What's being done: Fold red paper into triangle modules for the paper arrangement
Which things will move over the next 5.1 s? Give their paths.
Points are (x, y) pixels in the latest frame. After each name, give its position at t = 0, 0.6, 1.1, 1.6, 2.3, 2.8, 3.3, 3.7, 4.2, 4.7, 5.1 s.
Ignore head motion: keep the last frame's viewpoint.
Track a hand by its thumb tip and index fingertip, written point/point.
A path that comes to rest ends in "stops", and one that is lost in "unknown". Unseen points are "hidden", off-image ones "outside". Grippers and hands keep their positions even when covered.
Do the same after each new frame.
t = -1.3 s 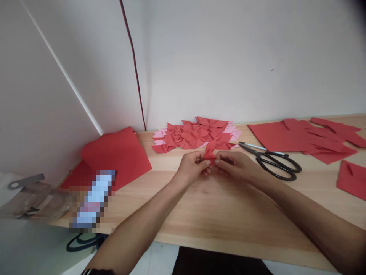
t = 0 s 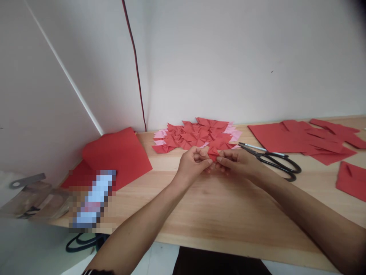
left hand: (214, 160)/(207, 158) (213, 159)/(208, 154) (214, 159)/(212, 156) (214, 159)/(210, 157) (214, 163)/(212, 161) (213, 163)/(213, 162) (213, 164)/(214, 163) (212, 163)/(213, 162) (212, 163)/(212, 162) (211, 163)/(212, 162) (208, 154)/(206, 154)

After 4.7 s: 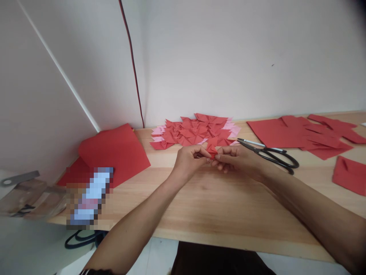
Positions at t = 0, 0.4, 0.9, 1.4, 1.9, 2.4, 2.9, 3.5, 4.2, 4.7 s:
left hand: (210, 159)/(211, 158) (206, 149)/(205, 150) (214, 157)/(211, 155) (213, 158)/(212, 156) (208, 161)/(210, 160) (207, 160)/(207, 160) (207, 159)/(208, 159) (210, 158)/(208, 163) stops

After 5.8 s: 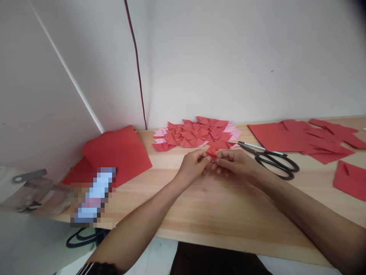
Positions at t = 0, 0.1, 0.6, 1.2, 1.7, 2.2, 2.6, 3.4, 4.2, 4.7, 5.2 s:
small folded red paper: (212, 153) (212, 153) (212, 152) (211, 154) (209, 152) (222, 149) (213, 151) (210, 158) stops
left hand: (211, 158)/(206, 164) (210, 158)/(206, 164) (211, 157)/(206, 164) (210, 156)/(205, 164) (209, 155)/(203, 161) (211, 154)/(206, 163) (205, 144)/(212, 150) (209, 154)/(211, 157) stops
right hand: (211, 161)/(217, 166) (211, 161)/(217, 166) (211, 160)/(217, 166) (212, 160)/(215, 165) (214, 158)/(214, 164) (220, 151)/(215, 142) (218, 149)/(223, 153) (213, 155)/(212, 153) (214, 155)/(212, 156) (213, 155)/(216, 158) (215, 156)/(216, 161)

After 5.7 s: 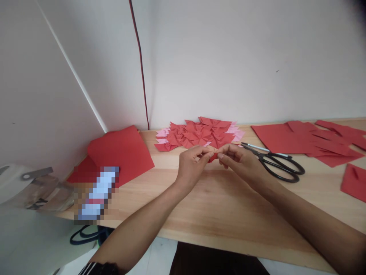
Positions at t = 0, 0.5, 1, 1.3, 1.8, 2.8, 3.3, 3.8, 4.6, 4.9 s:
right hand: (218, 156)/(219, 158) (220, 154)/(218, 155) (225, 150)/(222, 150) (226, 151)/(220, 151) (222, 155)/(217, 157) (222, 155)/(218, 153) (218, 153)/(217, 155) (218, 152)/(220, 154) (216, 153)/(221, 152) (217, 155)/(222, 162)

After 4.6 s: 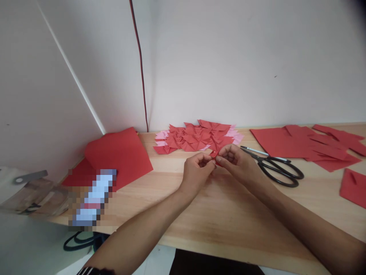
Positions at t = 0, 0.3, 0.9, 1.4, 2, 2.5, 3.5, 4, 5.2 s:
small folded red paper: (214, 155) (214, 157) (214, 157) (215, 157) (214, 157) (214, 158) (214, 156) (215, 158) (218, 162)
left hand: (215, 162)/(215, 165) (214, 163)/(214, 166) (214, 164)/(213, 166) (218, 163)/(215, 168) (214, 165)/(210, 171) (217, 165)/(215, 171) (218, 163)/(216, 169) (214, 165)/(214, 171) (213, 169)/(211, 175)
right hand: (216, 157)/(220, 156) (216, 159)/(221, 166) (215, 161)/(220, 166) (216, 158)/(223, 168) (213, 162)/(217, 167) (214, 159)/(221, 168) (216, 157)/(221, 166) (216, 161)/(220, 168) (217, 165)/(223, 172)

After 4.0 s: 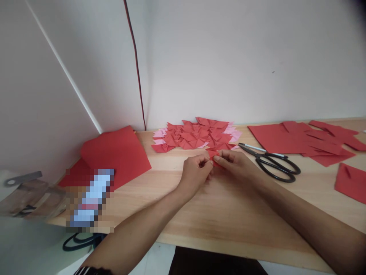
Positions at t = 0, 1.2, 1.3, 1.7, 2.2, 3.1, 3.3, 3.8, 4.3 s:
right hand: (214, 158)/(218, 166) (216, 163)/(222, 169) (216, 162)/(221, 169) (213, 164)/(218, 168) (218, 166)/(222, 169) (217, 156)/(224, 166) (222, 152)/(219, 152) (218, 156)/(217, 157) (216, 157)/(219, 158)

